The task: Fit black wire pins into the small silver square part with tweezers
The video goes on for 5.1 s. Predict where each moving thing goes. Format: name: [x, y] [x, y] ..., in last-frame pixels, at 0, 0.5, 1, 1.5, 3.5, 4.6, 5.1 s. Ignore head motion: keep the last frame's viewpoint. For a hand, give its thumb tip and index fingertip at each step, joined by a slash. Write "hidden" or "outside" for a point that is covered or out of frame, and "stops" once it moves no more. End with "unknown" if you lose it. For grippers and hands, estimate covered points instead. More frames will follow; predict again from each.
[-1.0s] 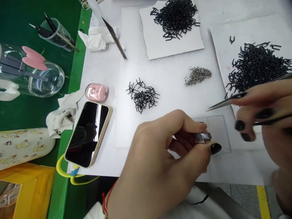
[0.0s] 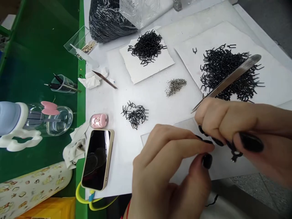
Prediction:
black forked wire pin: [234, 151] [206, 146] [204, 145] [202, 148] hidden hidden hidden
left hand: [199, 159]/[217, 158] [193, 155]/[217, 158] [191, 154]/[212, 157] [190, 154]/[205, 159] [165, 141]/[170, 136] unknown
right hand: [236, 135]/[241, 154] [202, 134]/[215, 152] [204, 133]/[215, 151] [203, 141]/[208, 155] [209, 96]/[204, 94] unknown

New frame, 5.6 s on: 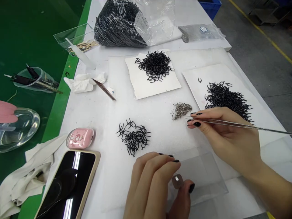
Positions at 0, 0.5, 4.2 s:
metal tweezers: [237, 125] [234, 124] [222, 123]
left hand: [174, 176]/[181, 171] [174, 174]/[180, 169] [180, 188]/[186, 177]
right hand: [197, 123]/[196, 120] [194, 120]/[192, 117] [201, 123]/[202, 118]

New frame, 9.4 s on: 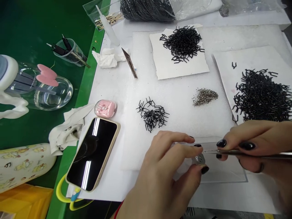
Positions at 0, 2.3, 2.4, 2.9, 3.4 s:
metal tweezers: [250, 155] [248, 166] [248, 167] [248, 165] [248, 163]
right hand: [236, 157]/[242, 148] [272, 204]/[270, 185] [271, 201]/[268, 186] [237, 178]/[234, 170] [237, 172]/[237, 172]

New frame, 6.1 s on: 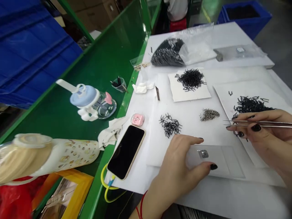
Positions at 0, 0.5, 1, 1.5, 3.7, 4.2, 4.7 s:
metal tweezers: [259, 124] [276, 121] [272, 120] [224, 99] hidden hidden [202, 126]
left hand: [208, 163]/[204, 144] [167, 138]/[164, 132] [169, 135]/[166, 131] [163, 136]/[167, 131] [211, 160]/[201, 143] [202, 155]/[203, 147] [203, 156]/[206, 151]
right hand: [244, 127]/[250, 124] [245, 124]/[242, 118] [239, 124]/[239, 119] [202, 108]/[199, 108] unknown

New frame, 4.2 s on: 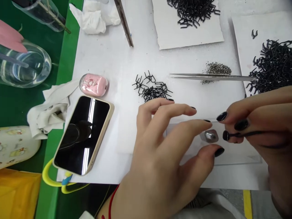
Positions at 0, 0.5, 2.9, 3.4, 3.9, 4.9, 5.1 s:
metal tweezers: hidden [215, 89] hidden [200, 92] [214, 88] hidden hidden
small silver square part: [210, 136] [208, 137] [212, 136] [208, 136] [208, 138] [255, 132] [249, 132]
black forked wire pin: hidden [229, 130] hidden [223, 132] hidden hidden hidden
left hand: [203, 141]/[208, 129] [205, 143]/[213, 135] [205, 141]/[211, 132] [197, 138]/[208, 132] [211, 144]/[213, 125] unknown

